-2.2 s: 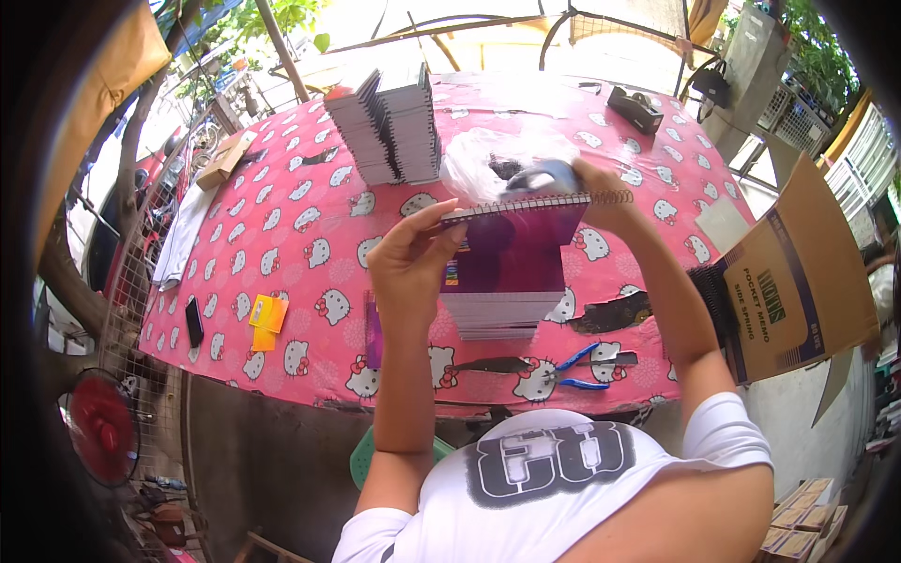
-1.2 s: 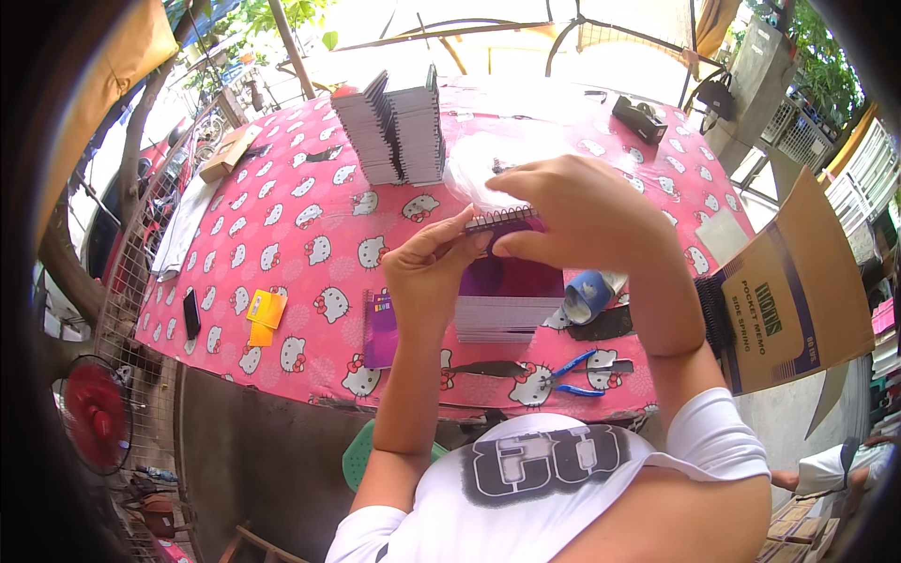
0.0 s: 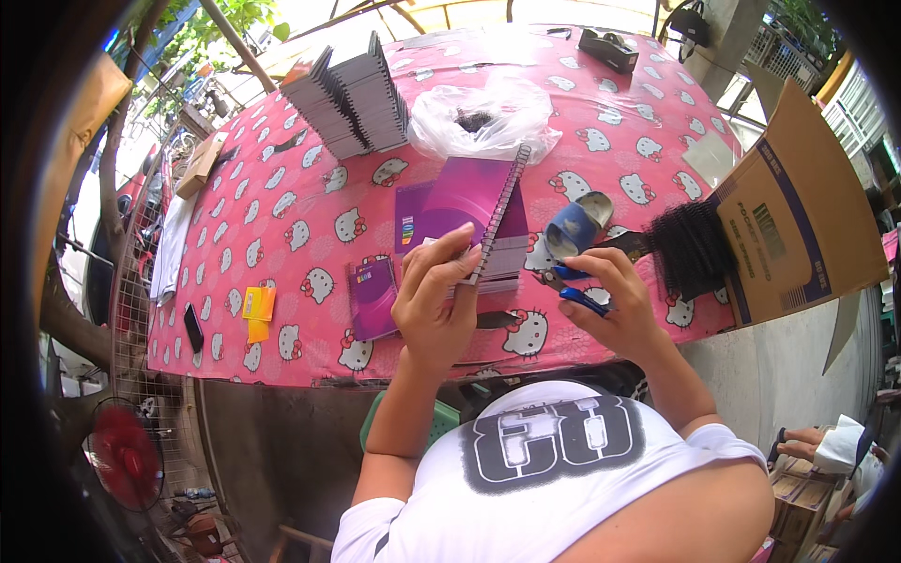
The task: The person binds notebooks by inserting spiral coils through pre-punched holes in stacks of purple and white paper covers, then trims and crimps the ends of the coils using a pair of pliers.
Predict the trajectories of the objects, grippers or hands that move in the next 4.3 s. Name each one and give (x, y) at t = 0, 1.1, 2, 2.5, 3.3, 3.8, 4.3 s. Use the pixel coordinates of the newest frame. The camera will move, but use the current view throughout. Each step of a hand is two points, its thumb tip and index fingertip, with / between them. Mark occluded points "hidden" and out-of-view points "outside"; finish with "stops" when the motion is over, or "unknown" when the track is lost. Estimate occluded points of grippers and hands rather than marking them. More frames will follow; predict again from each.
purple spiral notebook: (467, 211) (469, 211) (465, 209) (464, 214) (390, 305) stops
purple spiral notebook: (411, 218) (411, 218) (411, 218) (411, 218) (411, 218) (464, 213) (468, 214)
blue-handled pliers: (566, 286) (555, 289) (553, 292) (523, 314) (549, 319) stops
left hand: (473, 266)/(476, 254) (508, 283)/(487, 272) (497, 275)/(483, 267) (484, 274)/(480, 267) (348, 237)/(336, 231) (474, 188)/(470, 171) (459, 194)/(460, 172)
right hand: (560, 306)/(572, 259) (549, 309)/(561, 261) (546, 316)/(559, 264) (530, 315)/(518, 312) (700, 231)/(712, 229) (711, 209)/(719, 205) (610, 183)/(616, 167)

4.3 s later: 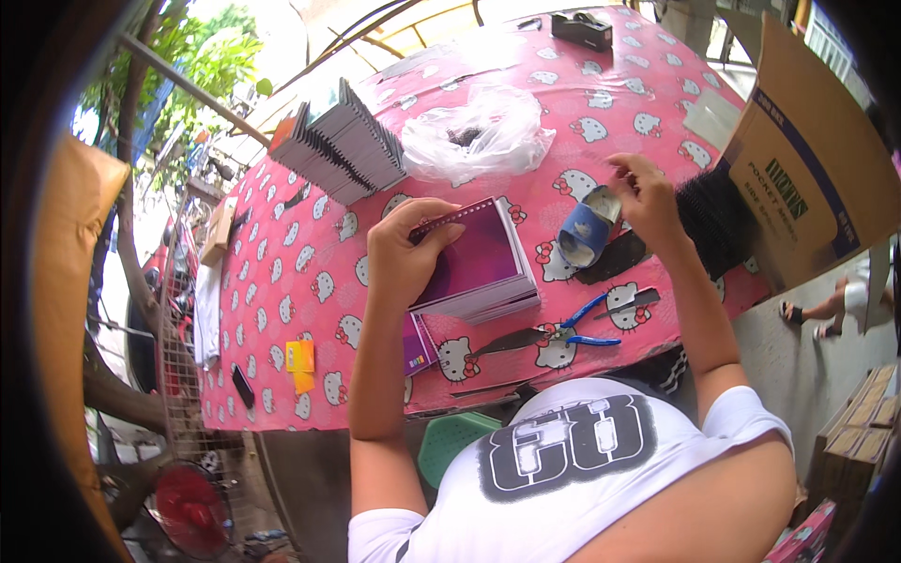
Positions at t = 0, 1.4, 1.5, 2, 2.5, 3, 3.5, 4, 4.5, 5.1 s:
purple spiral notebook: (462, 253) (475, 248) (475, 248) (462, 231) (451, 238) (442, 240) (438, 241) (426, 245) (412, 241) (419, 256)
black spiral coil: (619, 180) (520, 207) (522, 207) (523, 196) (516, 183) (503, 180) (507, 178) (487, 186) (486, 181) (516, 179)
left hand: (455, 229)/(450, 208) (446, 231)/(438, 225) (447, 233)/(442, 224) (428, 225)/(437, 201) (436, 215)/(440, 201) (456, 214)/(435, 201) (449, 207)/(429, 200) (454, 212)/(432, 202) (459, 208)/(430, 201) (453, 220)/(431, 208)
right hand: (610, 178)/(612, 160) (499, 228)/(489, 202) (501, 226)/(490, 202) (509, 210)/(497, 193) (523, 189)/(505, 172) (496, 188)/(483, 179) (502, 181)/(493, 171) (477, 205)/(479, 169) (473, 190)/(480, 176) (565, 104)/(553, 98)

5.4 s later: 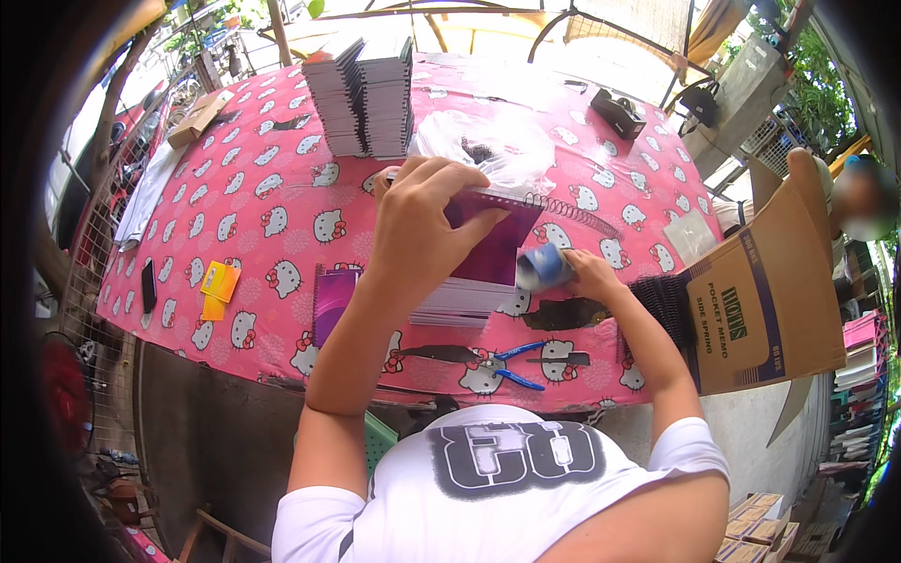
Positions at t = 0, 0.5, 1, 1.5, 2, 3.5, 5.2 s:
purple spiral notebook: (481, 222) (482, 227) (463, 222) (469, 225) (457, 226) (465, 227) (470, 240)
blue slide sandal: (546, 267) (656, 155) (552, 136) (556, 225) hidden (550, 265) (550, 265)
blue-handled pliers: (511, 366) (511, 366) (511, 366) (511, 366) (511, 366) (511, 366) (525, 329)
black spiral coil: (570, 213) (559, 220) (530, 201) (531, 189) (469, 190) (490, 193) (500, 244)
left hand: (498, 210)/(482, 184) (508, 214)/(482, 191) (453, 193)/(428, 162) (458, 196)/(452, 174) (453, 201)/(445, 183) (462, 211)/(435, 171) (476, 294)/(472, 290)
right hand: (573, 284)/(562, 249) (583, 175)/(579, 137) (534, 177)/(517, 129) (564, 234)/(567, 221) (436, 231)/(502, 114) (480, 237)/(494, 199) (509, 348)/(534, 301)

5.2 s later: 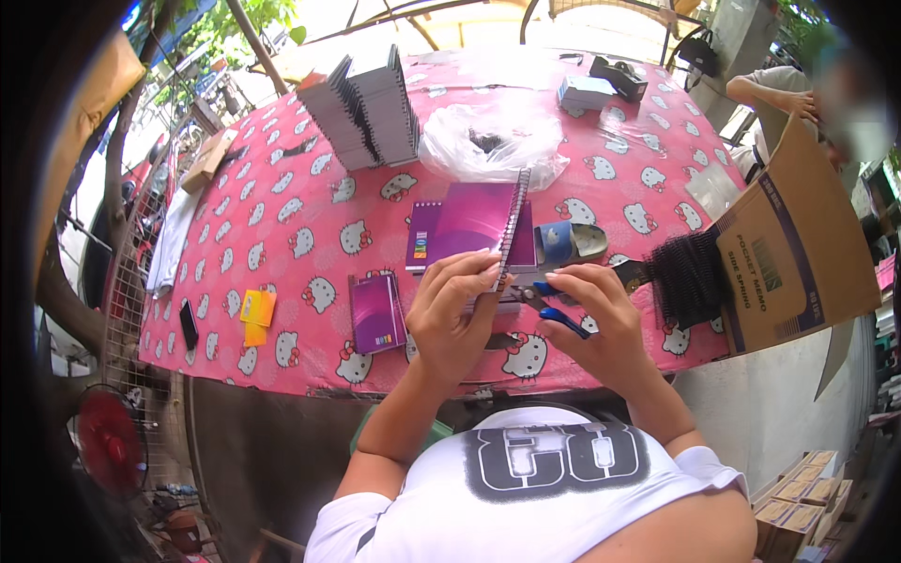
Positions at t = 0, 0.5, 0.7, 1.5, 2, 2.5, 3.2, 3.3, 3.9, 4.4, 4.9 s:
purple spiral notebook: (476, 225) (362, 245) (292, 320) (382, 310) (368, 307) stops
purple spiral notebook: (422, 236) (422, 236) (422, 236) (422, 236) (467, 228) (455, 215) (493, 230) (494, 229) (492, 226) (484, 224) (484, 227)
blue-handled pliers: (549, 305) (547, 327) (562, 333) (570, 338) stops
black spiral coil: (512, 225) (362, 240) (295, 301) (334, 308) (353, 311) stops
black spiral coil: hidden hidden hidden hidden hidden hidden hidden hidden (657, 249) (572, 195) (557, 198)
left hand: (499, 278)/(493, 274) (335, 278)/(309, 271) (250, 295)/(236, 283) (399, 285)/(370, 253) (409, 320)/(382, 293) (395, 228)/(381, 192) (480, 219)/(473, 189) (484, 219)/(477, 199) (494, 213)/(492, 184) (504, 211)/(500, 185) (505, 208)/(493, 181)
right hand: (539, 326)/(556, 277) (539, 341)/(543, 314) (560, 337)/(570, 317) (438, 264)/(410, 228) (437, 261)/(430, 256) (452, 286)/(427, 251) (513, 231)/(528, 196) (569, 222)/(587, 198) (646, 242)/(647, 234) (552, 206)/(547, 185) (558, 193)/(545, 179)

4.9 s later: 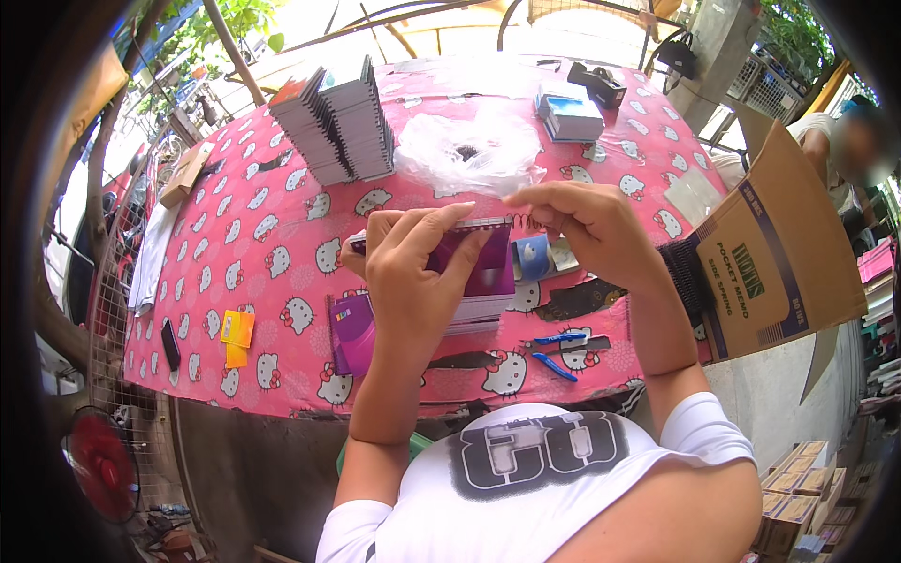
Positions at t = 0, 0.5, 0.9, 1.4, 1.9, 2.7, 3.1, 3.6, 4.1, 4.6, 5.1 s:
purple spiral notebook: (458, 256) (450, 261) (451, 265) (459, 257) (458, 258) (446, 256) (434, 257) (445, 264) (455, 265) (359, 333) (352, 336)
purple spiral notebook: hidden hidden hidden hidden hidden hidden hidden (399, 267) (399, 267) (399, 267) (451, 262)
blue slide sandal: (542, 256) (542, 256) (542, 256) (542, 256) (545, 167) (449, 175) (545, 228) (536, 270) stops
blue-handled pliers: (550, 353) (550, 353) (550, 353) (550, 353) (550, 353) (550, 353) (550, 353) (554, 342) (514, 357) (534, 355) (534, 355)
black spiral coil: (532, 222) (521, 230) (546, 242) (596, 251) (572, 236) (453, 232) (418, 223) (477, 261) (485, 270) (334, 335) hidden
left hand: (479, 235)/(466, 207) (476, 245)/(468, 223) (478, 245)/(469, 227) (484, 247)/(471, 219) (486, 250)/(459, 216) (405, 244)/(379, 214) (414, 238)/(390, 216) (488, 322)/(475, 314) (462, 323)/(456, 327) (339, 354)/(333, 367) (464, 228)/(461, 217)
right hand: (533, 218)/(520, 204) (492, 242)/(506, 214) (489, 238)/(499, 225) (558, 278)/(558, 249) (554, 185)/(544, 155) (495, 185)/(470, 148) (558, 241)/(563, 219) (552, 362)/(556, 330) (537, 360)/(507, 344) (560, 338)/(569, 315) (629, 282)/(639, 280)

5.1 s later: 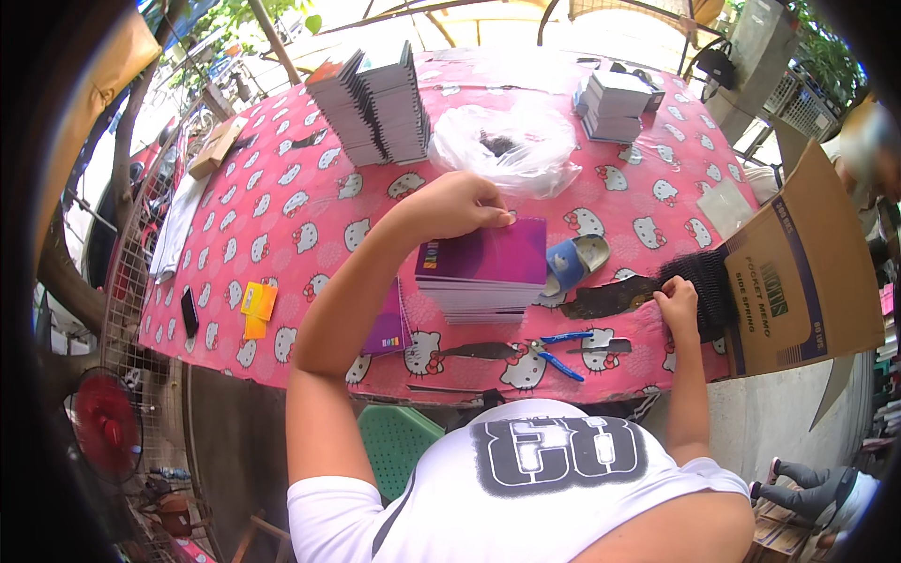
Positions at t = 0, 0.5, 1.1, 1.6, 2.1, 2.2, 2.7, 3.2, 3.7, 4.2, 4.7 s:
purple spiral notebook: (483, 251) (498, 244) (504, 249) (497, 252) (497, 254) (497, 254) (501, 243) (501, 246) (496, 238) stops
blue slide sandal: (574, 262) (574, 262) (574, 262) (574, 262) (574, 262) (574, 262) (566, 257) (664, 156) (568, 156) (576, 264) (576, 264)
black spiral coil: (662, 293) (622, 246) (568, 232) (560, 231) (561, 229) (567, 237) (601, 230) (616, 226) (591, 217) (598, 219) (561, 210)
left hand: (498, 217)/(495, 207) (491, 214)/(488, 203) (522, 234)/(509, 214) (521, 243)/(512, 220) (519, 244)/(513, 222) (519, 245)/(514, 223) (518, 234)/(502, 205) (530, 235)/(497, 208) (506, 223)/(468, 207) (509, 221)/(475, 209) (517, 222)/(478, 208)
right hand: (656, 288)/(666, 288) (615, 257)/(616, 243) (567, 246)/(561, 226) (549, 239)/(557, 217) (537, 235)/(550, 227) (536, 231)/(548, 225) (591, 268)/(574, 237) (592, 190)/(587, 162) (582, 177)/(576, 152) (594, 197)/(591, 193) (548, 216)/(556, 200)

